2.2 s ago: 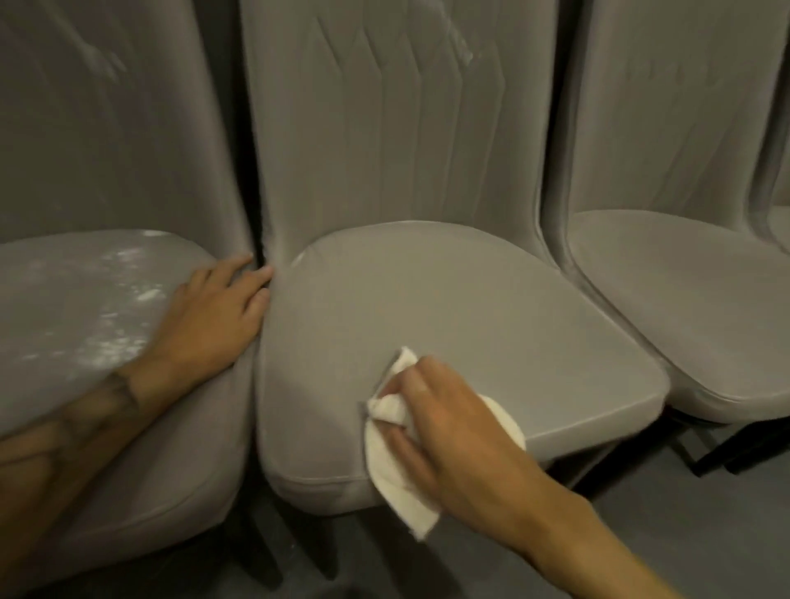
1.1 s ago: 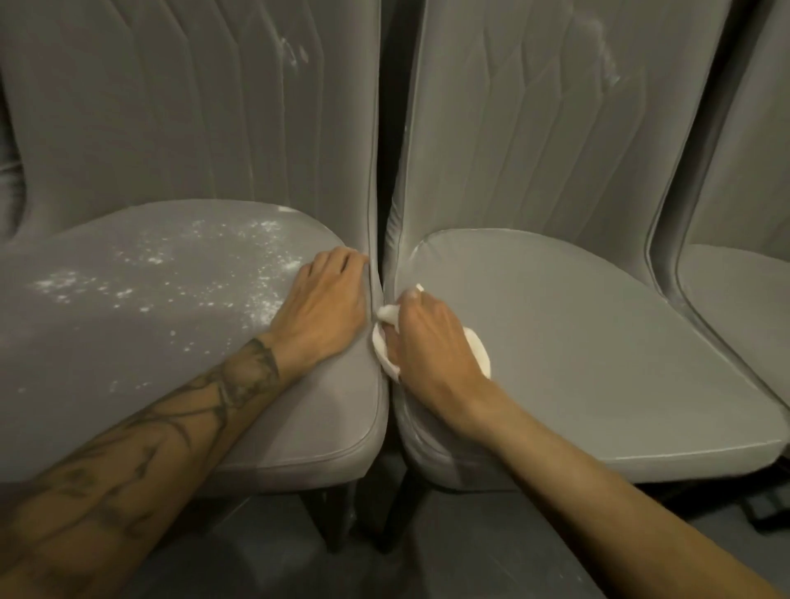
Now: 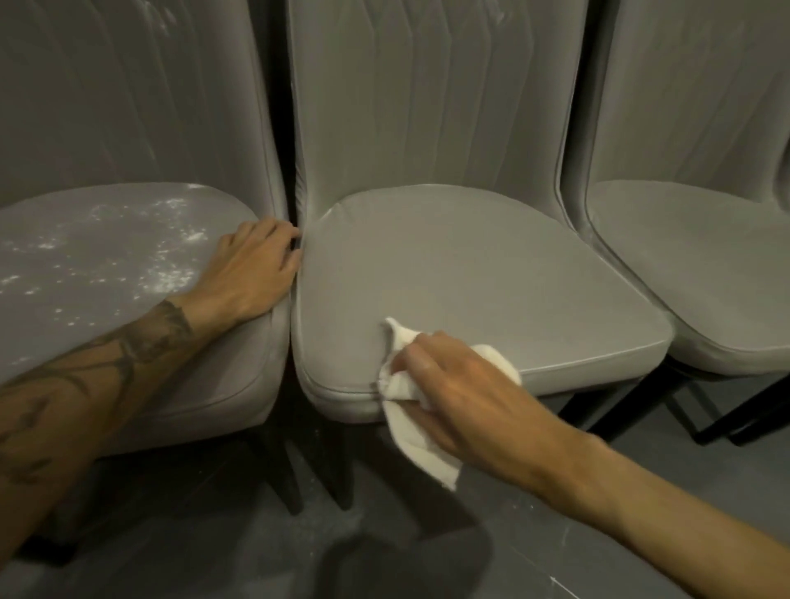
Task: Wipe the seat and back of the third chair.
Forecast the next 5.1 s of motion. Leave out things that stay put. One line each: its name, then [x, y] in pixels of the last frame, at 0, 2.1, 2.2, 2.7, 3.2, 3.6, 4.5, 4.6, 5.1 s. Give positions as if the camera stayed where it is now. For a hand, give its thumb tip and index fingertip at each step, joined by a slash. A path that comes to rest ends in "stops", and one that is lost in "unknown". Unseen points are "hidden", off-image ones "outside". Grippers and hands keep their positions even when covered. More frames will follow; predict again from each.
white wiping cloth: [426, 398] [653, 316] [652, 309] [619, 268] [592, 241] [599, 247] [500, 205] [494, 206] [460, 199]
left hand: [298, 248]/[296, 236] [329, 242]/[301, 244] [325, 238]/[296, 241] [323, 232]/[301, 230] [329, 230]/[299, 233] [327, 236]/[299, 236] [324, 236]/[304, 234] stops
right hand: [399, 398]/[401, 374] [629, 291]/[647, 295] [629, 292]/[646, 290] [594, 255]/[602, 251] [570, 221]/[573, 217] [571, 233]/[577, 227] [492, 196]/[491, 192] [478, 186]/[484, 186] [439, 177]/[439, 183]

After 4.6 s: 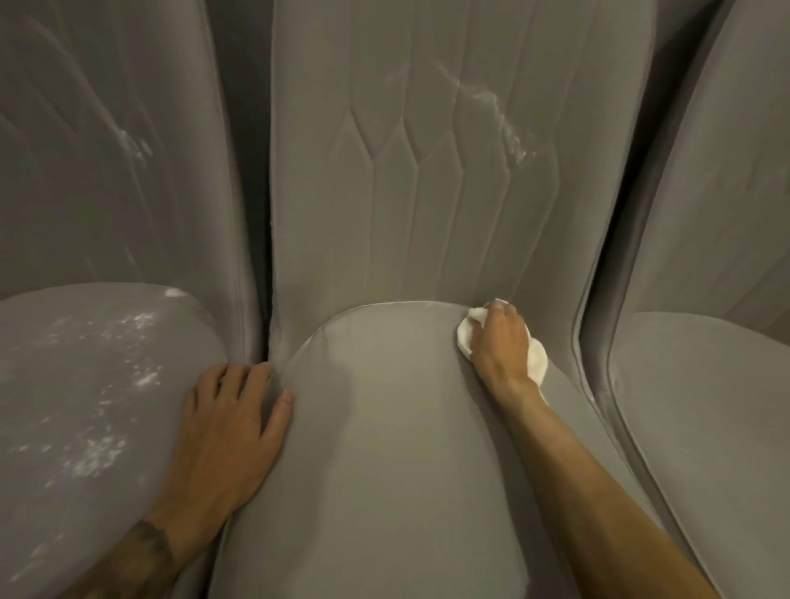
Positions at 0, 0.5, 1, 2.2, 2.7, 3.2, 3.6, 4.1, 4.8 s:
white wiping cloth: [499, 343] [460, 331] [421, 331] [366, 346] [336, 364] [274, 427] [296, 414] [334, 367] [328, 392]
left hand: [283, 398]/[268, 380] [282, 397]/[267, 377] [280, 398]/[266, 377] [269, 398]/[267, 382] [246, 408]/[255, 384] [228, 420]/[236, 398] [230, 399]/[239, 385] [240, 412]/[239, 375] [243, 413]/[241, 379]
right hand: [483, 320]/[490, 315] [438, 305]/[440, 306] [399, 305]/[401, 302] [348, 330]/[350, 327] [312, 339]/[321, 325] [233, 419]/[241, 403] [256, 408]/[257, 399] [315, 361]/[314, 349] [304, 382]/[288, 380]

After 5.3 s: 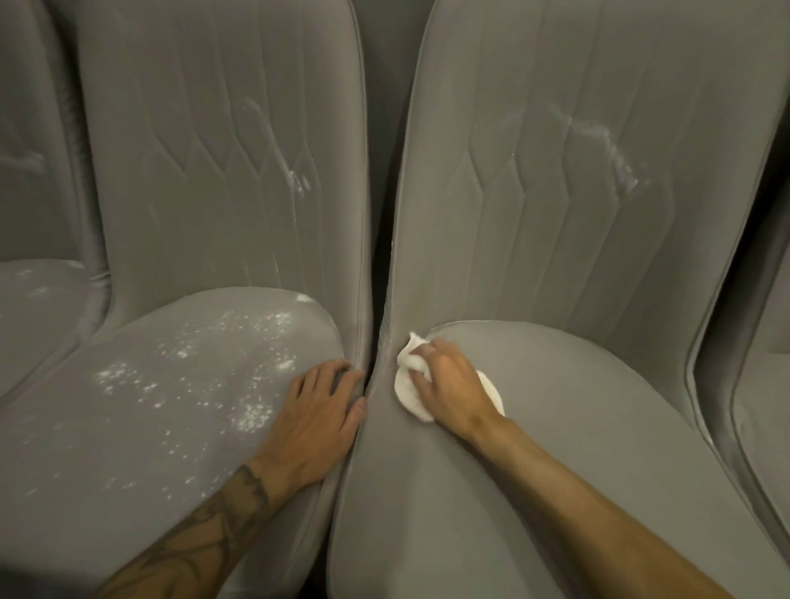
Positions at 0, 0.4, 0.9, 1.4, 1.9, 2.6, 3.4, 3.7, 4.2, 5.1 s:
white wiping cloth: [434, 383] [411, 388] [494, 352] [710, 40] [715, 39] [705, 136] [692, 222] [668, 303] [654, 319] [661, 41]
left hand: [360, 398]/[360, 376] [340, 381]/[351, 375] [422, 277]/[408, 235] [441, 181]/[412, 132] stops
right hand: [418, 366]/[410, 361] [388, 371]/[388, 357] [496, 327]/[493, 319] [731, 9]/outside [688, 9]/outside [686, 119]/[710, 99] [676, 213]/[691, 199] [647, 292]/[658, 291] [636, 312]/[636, 306] [644, 10]/[663, 2]

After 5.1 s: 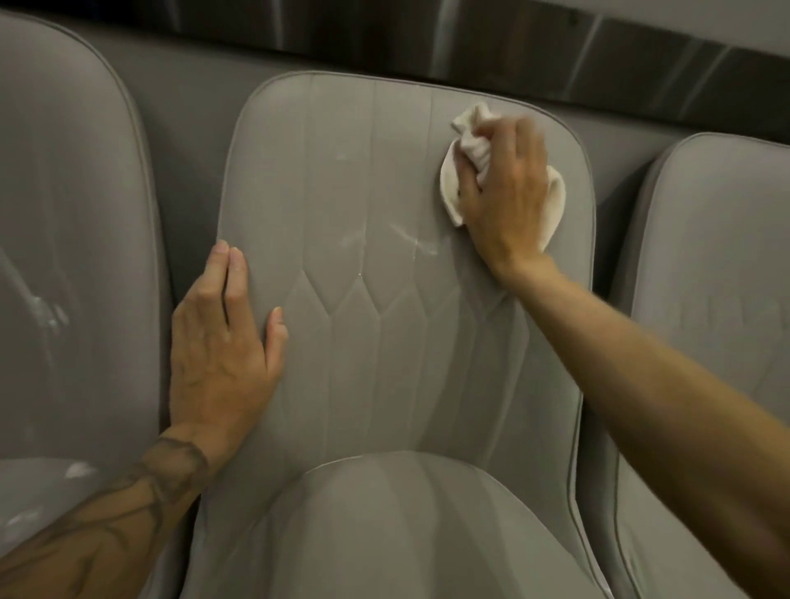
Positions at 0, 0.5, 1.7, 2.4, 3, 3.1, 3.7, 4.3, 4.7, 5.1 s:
white wiping cloth: [489, 173] [492, 173] [467, 259] [432, 416] [453, 221] [448, 172] [397, 239] [392, 319] [394, 339] [383, 360]
right hand: [469, 144]/[485, 139] [469, 150]/[487, 142] [442, 247]/[458, 236] [405, 411]/[405, 404] [428, 207]/[445, 193] [425, 142]/[446, 134] [365, 235]/[379, 224] [364, 315]/[376, 302] [366, 338]/[377, 322] [355, 358]/[365, 346]

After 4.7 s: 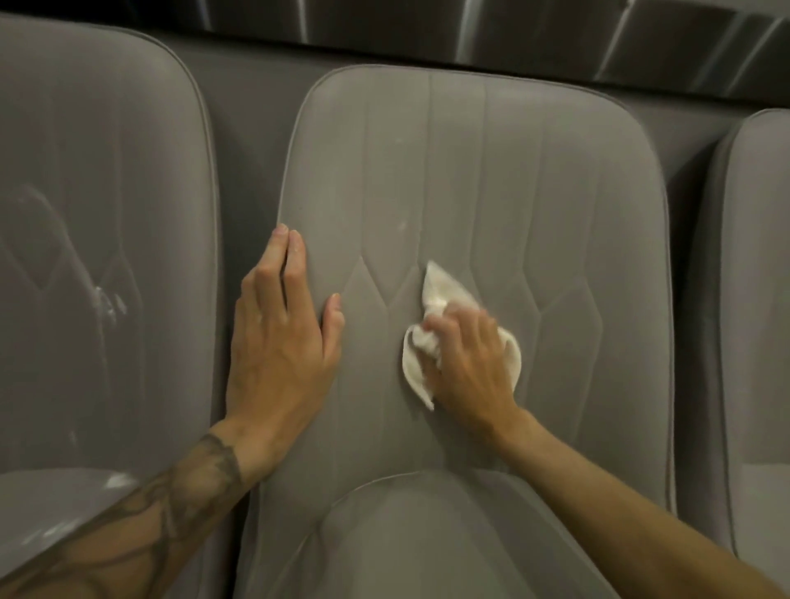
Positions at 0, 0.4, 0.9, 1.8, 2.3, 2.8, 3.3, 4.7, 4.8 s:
white wiping cloth: [449, 336] [439, 359] [433, 164] [413, 105] [410, 202] [407, 311] [413, 325] [358, 97] [346, 101]
left hand: [326, 294]/[284, 236] [326, 294]/[284, 234] [325, 294]/[283, 234] [325, 295]/[284, 236] [324, 294]/[283, 235] [323, 294]/[283, 233] [324, 294]/[284, 235] [247, 283]/[227, 222] [241, 285]/[223, 224]
right hand: [419, 336]/[430, 319] [409, 357]/[418, 344] [409, 151]/[426, 143] [383, 65]/[406, 59] [381, 182]/[401, 184] [375, 299]/[393, 294] [377, 323]/[398, 317] [319, 57]/[347, 34] [307, 63]/[333, 37]

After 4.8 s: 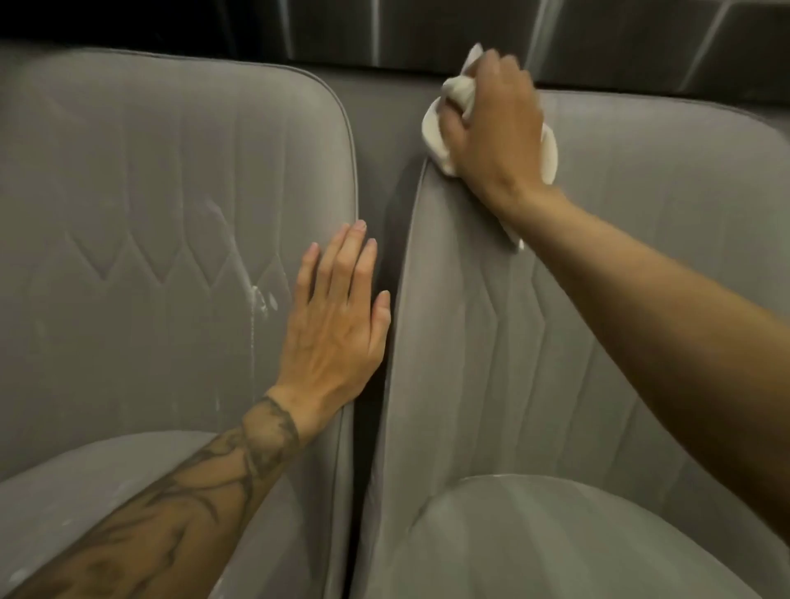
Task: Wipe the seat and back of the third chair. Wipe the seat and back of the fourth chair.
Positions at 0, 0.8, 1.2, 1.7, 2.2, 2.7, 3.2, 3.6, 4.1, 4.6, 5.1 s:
white wiping cloth: [476, 126] [389, 485] [400, 335] [476, 490] [417, 593] outside outside [256, 538] [260, 517] [233, 483] [205, 482]
left hand: [376, 293]/[364, 239] [349, 333]/[348, 272] [348, 338]/[347, 281] [334, 459]/[335, 387] [278, 549]/[301, 478] [191, 559]/[220, 527] [81, 525]/[120, 492] outside outside outside outside
right hand: [448, 94]/[471, 68] [359, 486]/[367, 469] [383, 331]/[401, 319] [467, 477]/[474, 489] [395, 566]/[415, 562] [244, 563]/[265, 569] [205, 592]/[263, 544] [248, 508]/[278, 496] [248, 488]/[285, 491] [216, 458]/[255, 453] [185, 456]/[225, 450]

